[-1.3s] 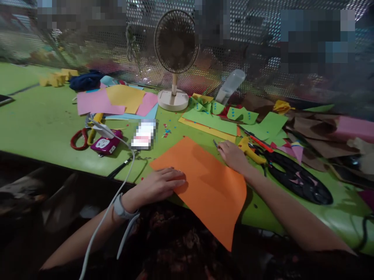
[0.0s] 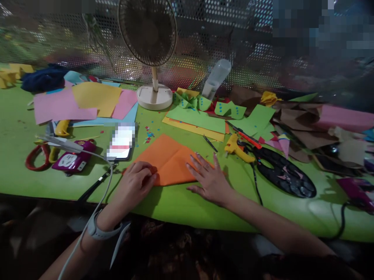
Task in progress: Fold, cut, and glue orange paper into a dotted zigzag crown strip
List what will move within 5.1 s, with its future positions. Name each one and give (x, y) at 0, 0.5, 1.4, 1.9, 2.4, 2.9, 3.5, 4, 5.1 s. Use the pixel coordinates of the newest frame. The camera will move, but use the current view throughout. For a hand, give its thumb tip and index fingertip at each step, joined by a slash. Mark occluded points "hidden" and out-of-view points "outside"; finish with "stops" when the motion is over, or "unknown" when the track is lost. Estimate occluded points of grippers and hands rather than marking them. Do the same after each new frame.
left hand: (156, 174)/(153, 179) (155, 174)/(152, 179) (193, 180)/(189, 153) (192, 180)/(190, 152) (190, 178)/(190, 151) (190, 176)/(189, 149) (190, 178)/(189, 153) stops
right hand: (188, 187)/(185, 165) (187, 190)/(184, 165) (187, 186)/(184, 166) (187, 193)/(188, 167) (194, 202)/(190, 172) (194, 201)/(189, 170) (193, 200)/(189, 171) (193, 199)/(189, 171) (205, 198)/(203, 166)

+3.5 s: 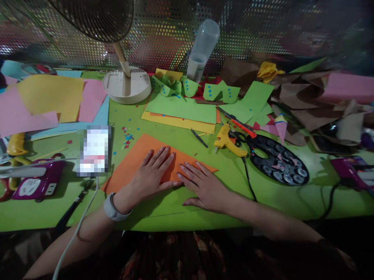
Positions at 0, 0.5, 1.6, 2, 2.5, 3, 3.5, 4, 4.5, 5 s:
orange paper sheet: (151, 163) (151, 162) (154, 162) (151, 166) (149, 170) (149, 171) (150, 170) (151, 170) (152, 169) (154, 164)
left hand: (178, 183)/(175, 154) (177, 182)/(175, 153) (179, 184)/(175, 154) (182, 182)/(179, 155) (192, 211)/(192, 175) (169, 226)/(174, 187) (164, 228)/(171, 189) (163, 230)/(169, 189) (163, 233)/(169, 188) unknown
right hand: (183, 206)/(177, 175) (183, 205)/(177, 175) (196, 201)/(191, 167) (197, 197)/(192, 168) (198, 198)/(193, 170) (197, 200)/(194, 167) (200, 201)/(196, 172) (170, 153)/(172, 144) (158, 154)/(165, 137) (160, 153)/(164, 139)

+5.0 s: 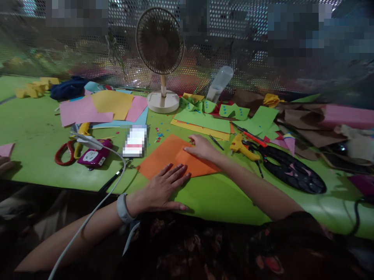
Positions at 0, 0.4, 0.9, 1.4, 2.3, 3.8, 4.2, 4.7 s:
orange paper sheet: (177, 158) (176, 158) (177, 158) (178, 157) (201, 146) (193, 156) (193, 152) (192, 152)
right hand: (184, 148)/(187, 139) (185, 146)/(187, 138) (183, 141)/(189, 137) (184, 146)/(188, 141) (225, 134)/(226, 132) (214, 168)/(207, 164) (208, 154)/(217, 162) (205, 152)/(212, 158)

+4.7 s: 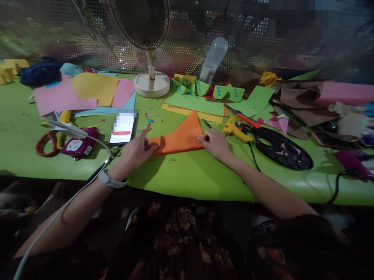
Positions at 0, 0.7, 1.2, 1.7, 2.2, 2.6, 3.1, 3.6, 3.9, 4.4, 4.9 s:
left hand: (155, 145)/(152, 132) (183, 171)/(188, 147) (183, 171)/(187, 148) (183, 171)/(188, 146) (183, 171)/(188, 146) (183, 171)/(187, 148) (184, 174)/(185, 148) (174, 178)/(178, 150) (160, 181)/(165, 152) stops
right hand: (197, 136)/(204, 142) (197, 136)/(204, 142) (200, 136)/(205, 141) (200, 136)/(205, 141) (200, 136)/(205, 140) (202, 135)/(207, 139) (183, 171)/(183, 146) (199, 170)/(196, 145) (202, 168)/(199, 146) (164, 155)/(176, 156) (197, 152)/(210, 152)

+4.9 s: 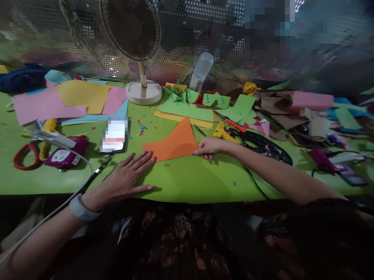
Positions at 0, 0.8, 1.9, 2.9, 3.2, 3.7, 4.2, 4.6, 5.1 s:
orange paper sheet: (177, 144) (178, 142) (171, 138) (171, 138) (170, 140) (172, 140) (173, 138) stops
red and black utility knife: (234, 124) (234, 124) (234, 124) (231, 122) (236, 114) (215, 125) (219, 148) (219, 151) (219, 152)
small green paper scrap: (233, 117) (233, 117) (233, 117) (233, 117) (220, 109) (222, 119) stops
thin brown stick: (221, 116) (221, 116) (221, 116) (222, 117) (211, 110) (208, 110) stops
left hand: (152, 189)/(157, 158) (159, 181)/(165, 153) (165, 180)/(170, 151) (169, 158)/(168, 137) (164, 144)/(159, 137) (164, 144)/(159, 140) (169, 152)/(172, 137) (172, 162)/(178, 143) (173, 166)/(181, 146)
right hand: (190, 157)/(203, 157) (194, 137)/(196, 139) (173, 154)/(171, 141) (234, 126)/(233, 121) (236, 120)/(237, 117) (218, 132)/(215, 125) (225, 153)/(218, 144) (225, 156)/(218, 149) (226, 157)/(219, 149)

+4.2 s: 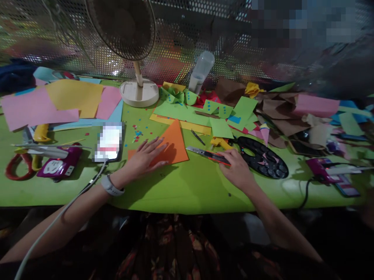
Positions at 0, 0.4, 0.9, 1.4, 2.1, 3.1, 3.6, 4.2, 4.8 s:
red and black utility knife: (215, 158) (216, 161) (215, 161) (209, 161) (205, 162) (205, 165) (200, 166) (199, 163) (196, 161)
left hand: (165, 162)/(168, 145) (167, 171)/(174, 152) (169, 175)/(176, 155) (169, 179)/(177, 157) unknown
right hand: (221, 163)/(215, 153) (221, 166)/(215, 157) (222, 167)/(216, 158) (208, 165)/(205, 157) (206, 166)/(202, 158) (203, 168)/(199, 159) (199, 169)/(195, 160) (198, 166)/(194, 158) (195, 164)/(192, 157)

